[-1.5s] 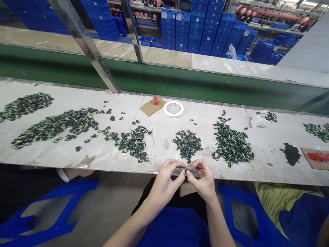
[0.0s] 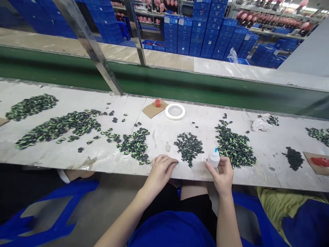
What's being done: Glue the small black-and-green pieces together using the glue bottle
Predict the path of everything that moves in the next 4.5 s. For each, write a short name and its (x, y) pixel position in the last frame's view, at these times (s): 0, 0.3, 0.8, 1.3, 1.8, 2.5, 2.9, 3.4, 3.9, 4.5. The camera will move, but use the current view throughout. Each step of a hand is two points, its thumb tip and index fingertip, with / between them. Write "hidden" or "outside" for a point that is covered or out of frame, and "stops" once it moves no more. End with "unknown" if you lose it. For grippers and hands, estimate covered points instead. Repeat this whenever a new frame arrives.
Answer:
small clear glue bottle with blue nozzle: (214, 159) (210, 165) (197, 163) (195, 162) (196, 163) (197, 162) (196, 162) (216, 154) (214, 151) (213, 152)
small black-and-green piece: (177, 163) (176, 161) (178, 161) (178, 161) (178, 160) (178, 161) (178, 161) (178, 162) (178, 162) (184, 168)
left hand: (174, 164)/(178, 163) (174, 164)/(177, 158) (175, 163)/(174, 152) (176, 162)/(170, 150) (176, 162)/(171, 150) (176, 162)/(171, 151) (176, 162)/(171, 152) (175, 158)/(176, 155) (176, 153)/(180, 151) (188, 165)/(189, 168)
right hand: (206, 162)/(213, 160) (205, 164)/(206, 164) (195, 158)/(194, 164) (194, 158)/(193, 165) (194, 157)/(194, 165) (196, 157)/(196, 166) (194, 157)/(195, 167) (211, 156)/(223, 151) (208, 151)/(215, 146) (186, 172)/(186, 167)

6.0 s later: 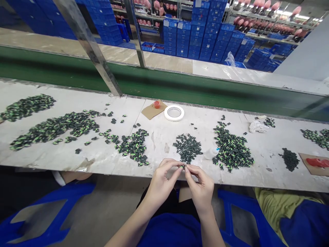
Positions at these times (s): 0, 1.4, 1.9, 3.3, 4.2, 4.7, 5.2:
small clear glue bottle with blue nozzle: (211, 153) (211, 153) (211, 153) (219, 157) (192, 163) stops
small black-and-green piece: (184, 166) (189, 167) (189, 171) hidden hidden hidden hidden
tiny black insert piece: (184, 167) (189, 167) (190, 171) hidden hidden hidden hidden
left hand: (180, 167)/(185, 165) (184, 166)/(190, 168) (185, 170)/(192, 173) (171, 160)/(175, 160) (173, 161)/(174, 160) stops
right hand: (186, 170)/(183, 169) (189, 170)/(195, 160) (189, 175)/(194, 166) (212, 159)/(219, 158) (192, 159)/(192, 167) stops

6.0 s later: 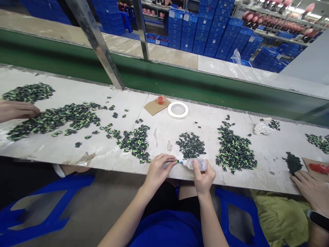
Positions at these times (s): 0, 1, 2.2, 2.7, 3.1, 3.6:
small clear glue bottle with blue nozzle: (196, 164) (221, 156) (217, 151) stops
small black-and-green piece: (178, 161) (178, 163) (181, 161) (186, 161) (187, 160) (191, 166)
left hand: (175, 161)/(176, 160) (180, 149)/(182, 151) (178, 160)/(183, 161) (184, 159)/(189, 159) (185, 162)/(190, 160) (189, 167)/(192, 165)
right hand: (195, 160)/(196, 169) (213, 150)/(229, 149) (195, 163)/(193, 160) (191, 160)/(188, 159) (189, 163)/(187, 162) (193, 168)/(195, 154)

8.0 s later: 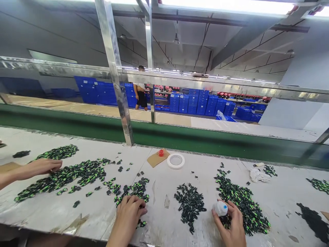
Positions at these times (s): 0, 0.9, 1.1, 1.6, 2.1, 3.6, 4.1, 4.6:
small clear glue bottle with blue nozzle: (220, 209) (228, 218) (225, 218) (216, 218) (193, 219) (191, 218) (210, 217) (214, 216)
left hand: (141, 208)/(145, 209) (169, 219)/(174, 206) (167, 219)/(172, 206) (168, 215)/(173, 218) (168, 216)/(172, 211) (169, 216)/(170, 214) (169, 216)/(172, 214) (173, 195)/(176, 197)
right hand: (215, 210)/(219, 205) (231, 218)/(223, 215) (225, 215)/(221, 212) (214, 214)/(211, 217) (189, 213)/(191, 220) (187, 213)/(189, 224) (203, 214)/(210, 214) (207, 213)/(220, 209)

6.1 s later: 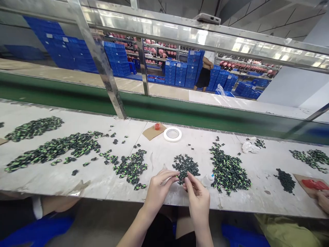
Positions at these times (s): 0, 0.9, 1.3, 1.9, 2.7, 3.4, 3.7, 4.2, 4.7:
small clear glue bottle with blue nozzle: (208, 180) (208, 180) (208, 180) (208, 180) (208, 180) (207, 181) (210, 182) (202, 183) (190, 184)
small black-and-green piece: (179, 176) (181, 180) (183, 183) (184, 183) (236, 179) hidden hidden hidden hidden
small black-and-green piece: hidden hidden hidden hidden hidden hidden (167, 174) (171, 185) (172, 184)
tiny black insert piece: (185, 176) (182, 180) (184, 183) (185, 183) (236, 179) hidden hidden hidden hidden
left hand: (178, 176)/(181, 175) (179, 181)/(182, 179) (181, 184)/(184, 183) (182, 185)/(185, 182) (147, 164)/(149, 165) (155, 165)/(156, 167) (166, 173)/(171, 172) (170, 187)/(173, 181) (169, 185)/(171, 182)
right hand: (186, 179)/(184, 174) (183, 183)/(181, 181) (185, 185)/(189, 171) (185, 185)/(189, 175) (229, 177)/(234, 174) (202, 184)/(207, 179) (203, 184)/(208, 182) (203, 181)/(202, 190) (189, 179)/(189, 187)

